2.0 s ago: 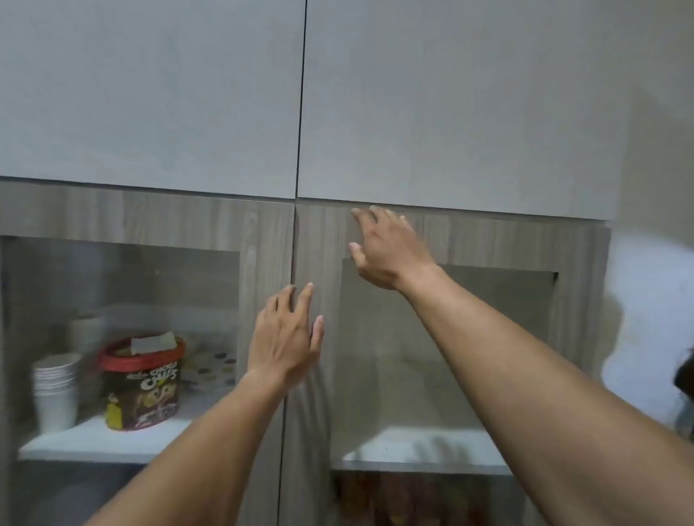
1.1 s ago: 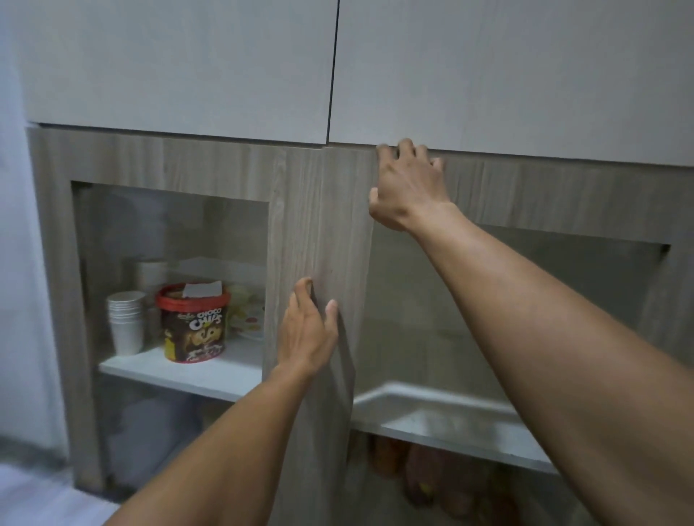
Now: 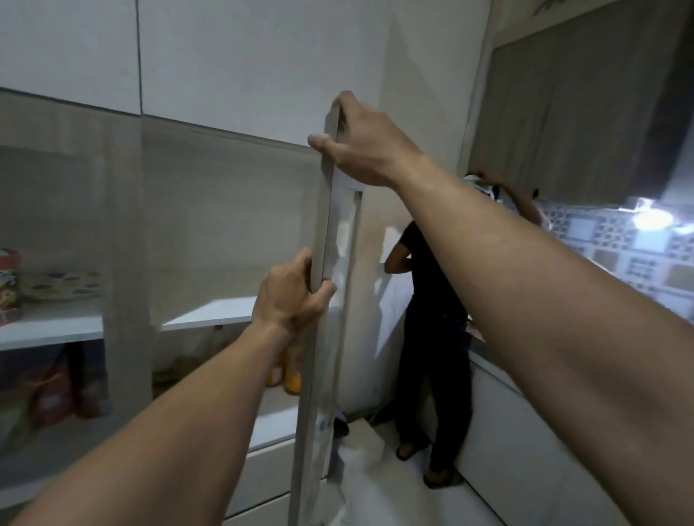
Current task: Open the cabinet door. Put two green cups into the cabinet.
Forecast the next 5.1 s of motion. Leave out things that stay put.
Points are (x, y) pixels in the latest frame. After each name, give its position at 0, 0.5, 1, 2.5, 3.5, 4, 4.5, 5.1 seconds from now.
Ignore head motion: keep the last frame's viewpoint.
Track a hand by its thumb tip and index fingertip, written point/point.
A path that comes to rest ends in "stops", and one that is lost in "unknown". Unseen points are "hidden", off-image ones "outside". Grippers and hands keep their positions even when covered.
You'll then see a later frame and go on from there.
wood-framed glass cabinet door: (327, 325) (405, 340) (420, 323) (426, 306) stops
left hand: (328, 280)/(317, 272) (502, 301)/(464, 236) (569, 297)/(523, 242) (418, 243)/(404, 213) outside outside outside outside
right hand: (312, 134)/(336, 121) (507, 189)/(516, 134) (578, 206)/(589, 155) (454, 228)/(452, 192) (19, 286)/(17, 241) outside outside outside

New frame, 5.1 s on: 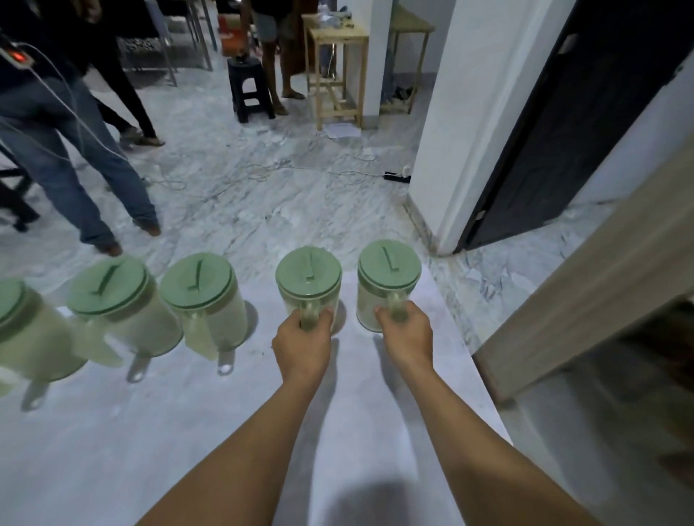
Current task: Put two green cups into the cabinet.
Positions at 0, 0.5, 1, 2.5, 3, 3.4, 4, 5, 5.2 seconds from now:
green lidded cup: (386, 284) (389, 286) (406, 257) hidden hidden hidden hidden hidden hidden
green lidded cup: (309, 287) (312, 283) (302, 243) hidden hidden hidden hidden hidden hidden
left hand: (325, 308)/(323, 324) (320, 297)/(319, 310) (301, 255)/(295, 280) unknown
right hand: (381, 307)/(385, 311) (385, 301)/(388, 309) (403, 267)/(413, 286) unknown

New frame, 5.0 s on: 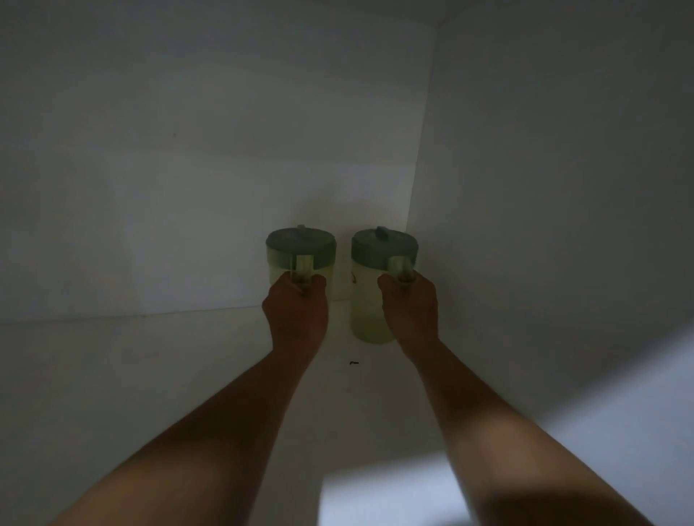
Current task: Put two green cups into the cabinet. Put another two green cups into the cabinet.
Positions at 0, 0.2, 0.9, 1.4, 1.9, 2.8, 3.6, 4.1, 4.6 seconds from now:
left hand: (315, 276)/(312, 289) (317, 273)/(315, 286) (338, 278)/(286, 257) (16, 458)/(21, 213) unknown
right hand: (381, 280)/(387, 292) (377, 277)/(378, 286) (382, 269)/(418, 254) (259, 427)/(432, 245) unknown

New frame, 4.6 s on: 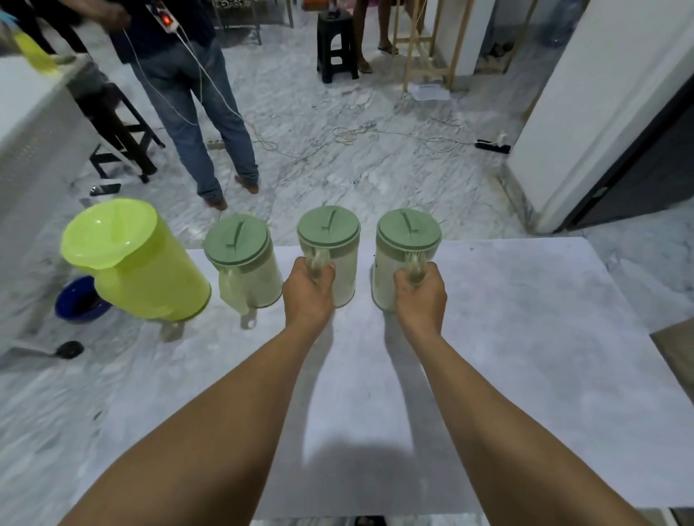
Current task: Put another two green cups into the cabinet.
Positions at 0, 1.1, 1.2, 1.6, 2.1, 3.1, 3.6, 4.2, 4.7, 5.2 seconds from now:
green lidded cup: (330, 255) outside hidden hidden hidden hidden hidden hidden hidden hidden

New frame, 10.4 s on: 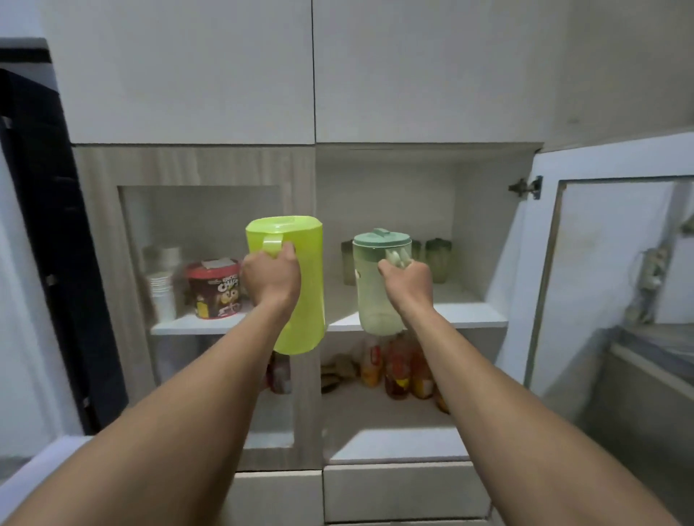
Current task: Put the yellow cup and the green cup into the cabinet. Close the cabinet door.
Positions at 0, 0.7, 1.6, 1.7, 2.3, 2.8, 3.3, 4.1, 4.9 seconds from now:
wood-framed glass cabinet door: (613, 309) (613, 309) (613, 309) (613, 309) (613, 309) (613, 309) (613, 309) (613, 309) (672, 259)
green lidded cup: (382, 281) (436, 266) (451, 271) (451, 271) (451, 270) (451, 272) (451, 272) hidden hidden
large yellow lidded cup: (287, 282) (376, 260) (408, 260) (411, 260) (418, 256) (413, 253) (413, 253) hidden hidden
left hand: (285, 242)/(289, 268) (374, 232)/(375, 251) (410, 245)/(411, 254) (411, 245)/(412, 258) (424, 245)/(423, 255) (428, 240)/(403, 242) (447, 225)/(440, 218) outside outside
right hand: (382, 264)/(381, 275) (438, 253)/(437, 260) (451, 259)/(451, 263) (451, 261)/(451, 265) (448, 263)/(449, 269) (449, 262)/(468, 256) (478, 246)/(497, 229) outside outside

